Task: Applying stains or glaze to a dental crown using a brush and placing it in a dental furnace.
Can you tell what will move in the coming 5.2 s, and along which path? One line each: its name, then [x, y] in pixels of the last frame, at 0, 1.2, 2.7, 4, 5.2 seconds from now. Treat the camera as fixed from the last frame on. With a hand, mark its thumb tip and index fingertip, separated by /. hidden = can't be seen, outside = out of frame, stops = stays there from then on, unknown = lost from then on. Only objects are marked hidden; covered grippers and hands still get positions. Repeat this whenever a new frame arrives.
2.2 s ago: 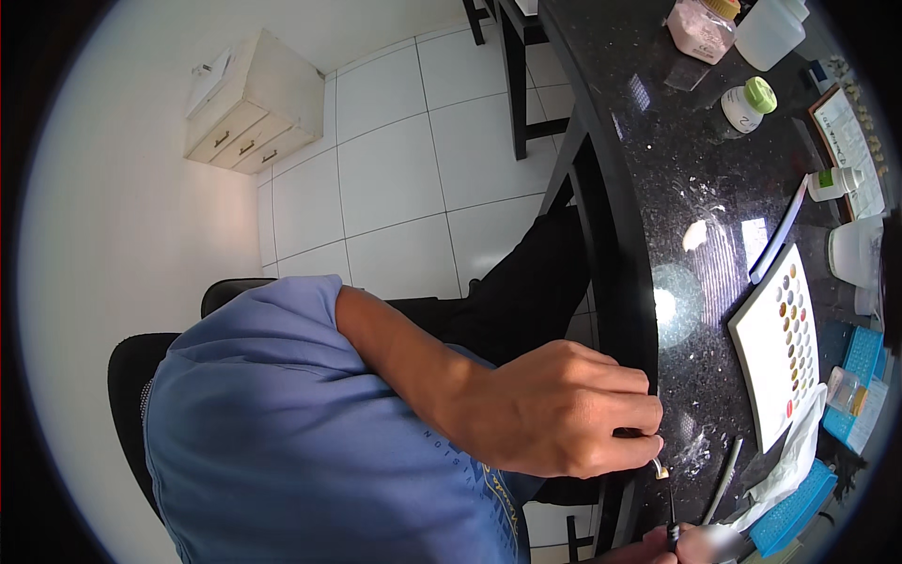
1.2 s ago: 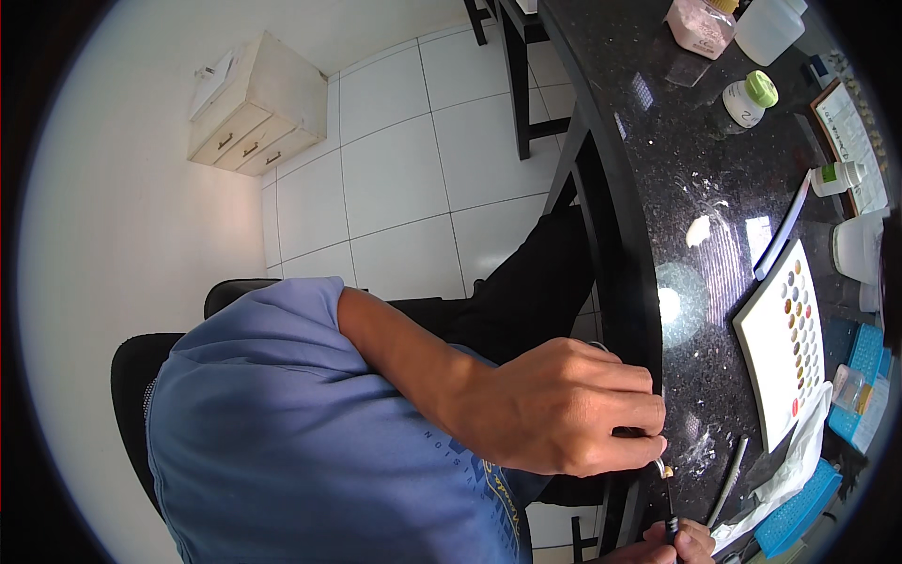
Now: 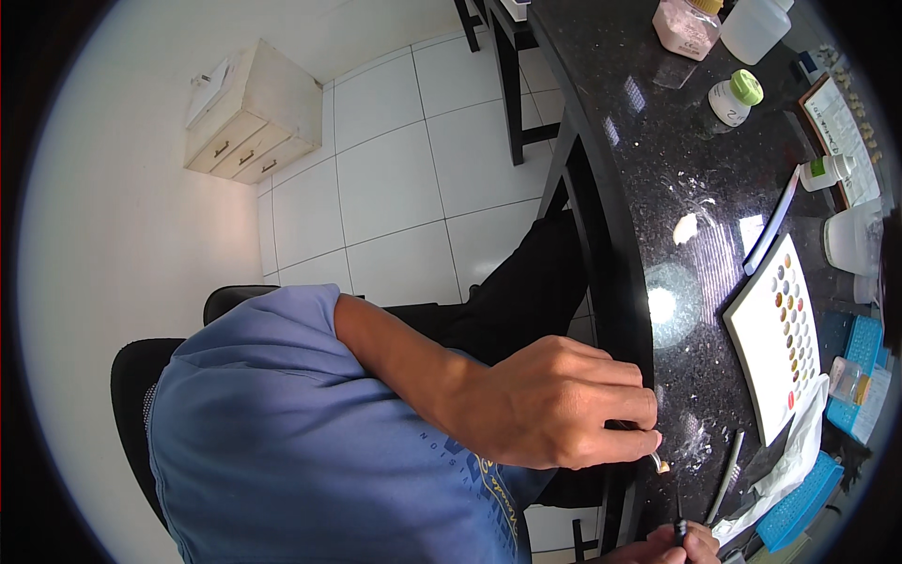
thin dark-handled stain brush: [679, 532] [706, 541] [672, 526] stops
left hand: [623, 445]/[640, 435] [636, 443]/[648, 431] [627, 453]/[605, 443] [628, 451]/[607, 441] [633, 444]/[652, 427]
right hand: [691, 554]/[701, 540] outside/[726, 551] [664, 555]/[686, 536] [666, 547]/[688, 533] [669, 550]/[692, 533]

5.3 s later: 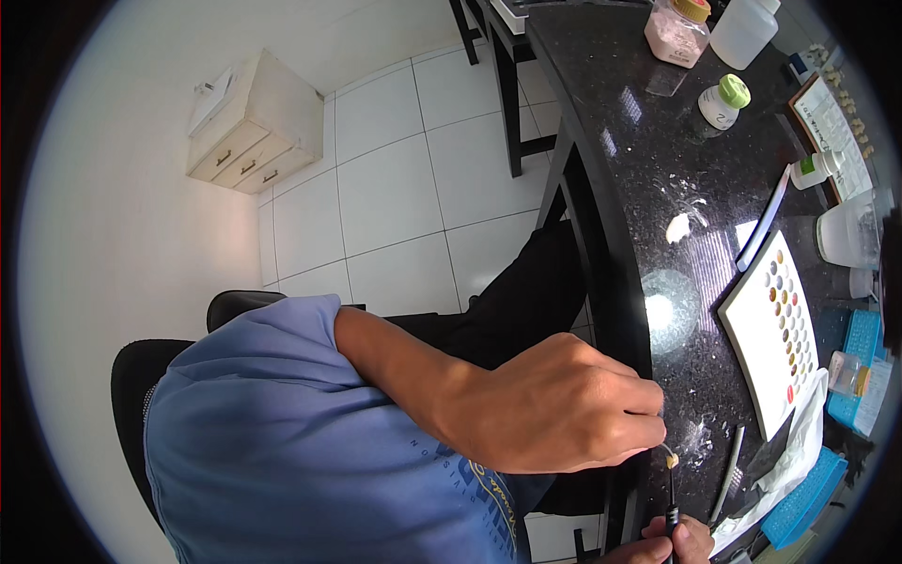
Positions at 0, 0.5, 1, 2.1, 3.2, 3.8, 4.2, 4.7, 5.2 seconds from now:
thin dark-handled stain brush: [672, 520] [675, 528] [701, 535] [679, 495] hidden [669, 533] stops
metal locking forceps: [665, 448] [665, 446] [589, 473] [622, 488] [611, 528] [614, 519] [614, 517] [611, 521] [608, 525]
small ivory dental crown: [671, 461] [672, 459] [676, 454] [669, 424] [662, 463] [661, 467] [660, 466] [659, 463] [662, 457]
left hand: [629, 440]/[630, 429] [634, 444]/[647, 429] [642, 464]/[662, 450] [656, 451]/[661, 461] [650, 490]/[649, 493] stops
right hand: [672, 545]/[695, 527] [669, 552]/[692, 534] [689, 561]/[710, 541] [679, 512]/[698, 499] outside [672, 544]/[693, 532] [671, 545]/[683, 528] [668, 541]/[690, 532] [671, 543]/[690, 528]

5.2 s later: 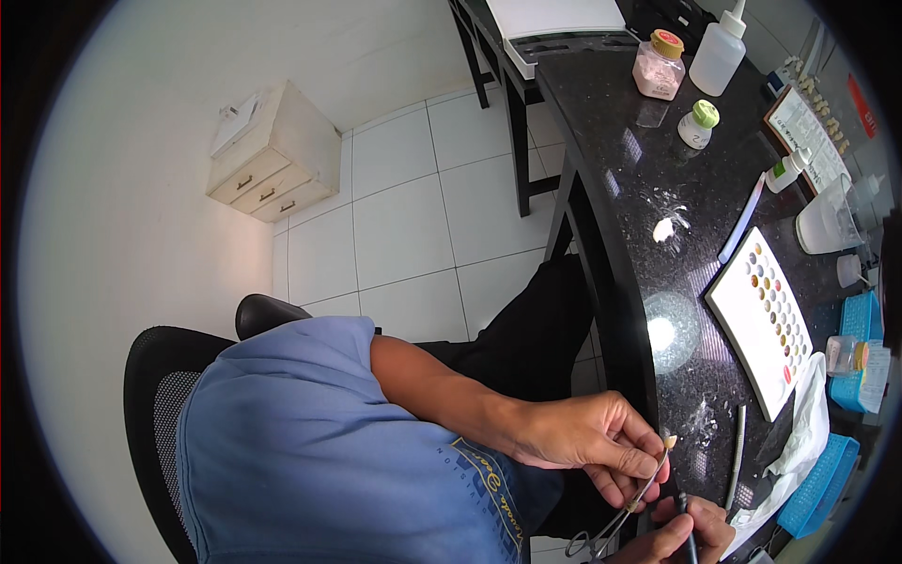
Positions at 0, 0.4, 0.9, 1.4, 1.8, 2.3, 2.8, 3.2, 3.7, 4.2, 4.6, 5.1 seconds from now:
thin dark-handled stain brush: [685, 519] [728, 517] hidden [845, 294] [838, 288] [837, 287] [837, 281] [834, 275] [832, 279] [834, 290] [867, 308] [728, 556]
metal locking forceps: [623, 513] [625, 514] [632, 459] [636, 433] hidden hidden hidden hidden hidden hidden hidden [617, 510]
small ivory dental crown: [669, 441] [672, 438] [657, 403] [647, 413] hidden hidden hidden hidden hidden hidden hidden [672, 455]
left hand: [657, 466]/[661, 482] [658, 462]/[662, 481] [643, 421]/[664, 426] [643, 419]/[660, 429] [643, 424]/[659, 432] [640, 428]/[657, 433] [639, 433]/[658, 437] [640, 433]/[659, 437] [641, 432]/[660, 435] [642, 431]/[659, 438] [614, 418]/[631, 426] [650, 470]/[660, 480]
right hand: [689, 523]/[706, 507] [732, 518]/[739, 492] [843, 424]/[842, 414] [812, 277]/[807, 291] [799, 280]/[801, 288] [798, 282]/[801, 288] [796, 275]/[802, 288] [795, 268]/[801, 284] [797, 271]/[801, 284] [796, 284]/[799, 290] [831, 302]/[833, 297] outside/[747, 547]

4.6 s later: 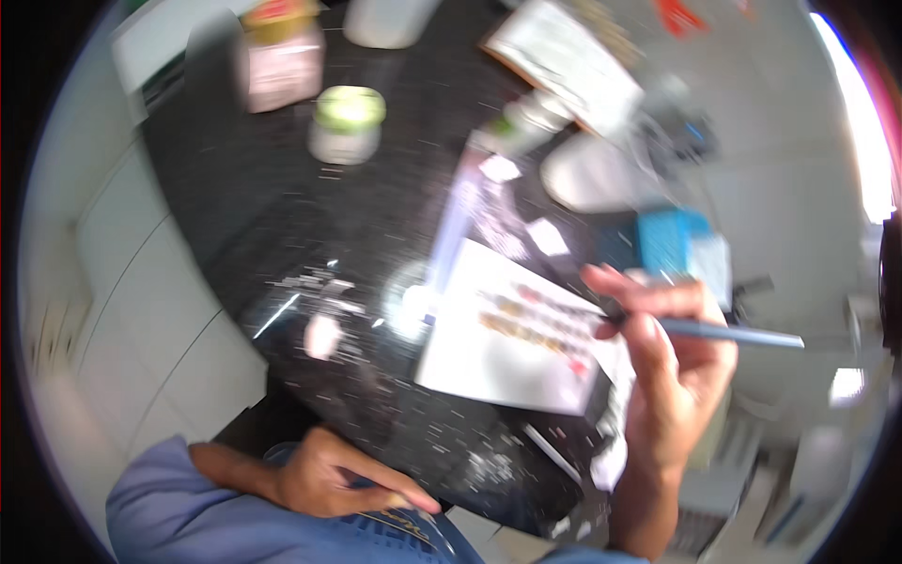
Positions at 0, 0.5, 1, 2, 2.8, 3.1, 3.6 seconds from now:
thin dark-handled stain brush: [698, 330] [597, 544] [520, 534] [513, 533] [510, 538] outside outside
metal locking forceps: hidden [469, 548] [473, 535] [472, 536] [474, 535] [458, 543] [443, 524]
small ivory dental crown: hidden [484, 495] [488, 491] [486, 490] [487, 489] [439, 483] [417, 491]
left hand: [404, 503]/[425, 498] [470, 518]/[489, 510] [481, 513]/[497, 503] [479, 513]/[497, 506] [479, 512]/[497, 505] [452, 499]/[463, 499] [435, 504]/[431, 491]
right hand: [632, 333]/[635, 310] [606, 560]/[614, 530] [527, 546]/[538, 542] [524, 545]/[531, 541] [514, 551]/[524, 544] [497, 559]/[522, 560] outside

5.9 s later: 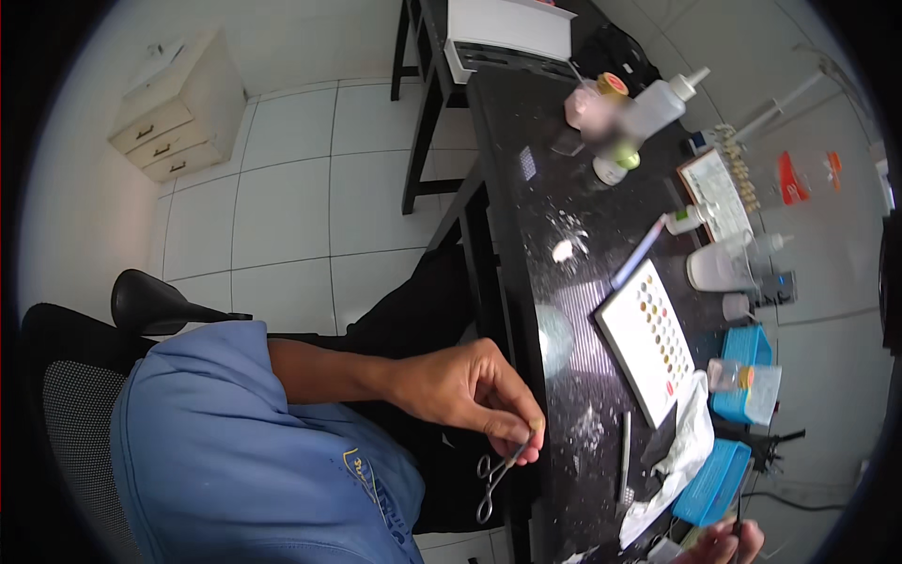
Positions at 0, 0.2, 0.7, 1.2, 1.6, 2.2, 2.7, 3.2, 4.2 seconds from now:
thin dark-handled stain brush: [737, 533] [756, 416] [735, 317] [721, 308] [723, 302] [712, 305] [720, 307] stops
metal locking forceps: [500, 472] [501, 446] [518, 391] stops
small ivory dental crown: hidden [525, 407] [525, 372] [526, 376] [530, 377] stops
left hand: [519, 439]/[536, 445] [515, 417]/[537, 421] [526, 381]/[552, 384] [532, 377]/[548, 391] stops
right hand: [734, 557]/[732, 541] [747, 393]/[744, 390] [712, 309]/[709, 312] [690, 308]/[691, 306] [695, 303]/[695, 300] [682, 306]/[682, 303] [694, 307]/[693, 304] [693, 303]/[691, 306] [705, 301]/[702, 306]

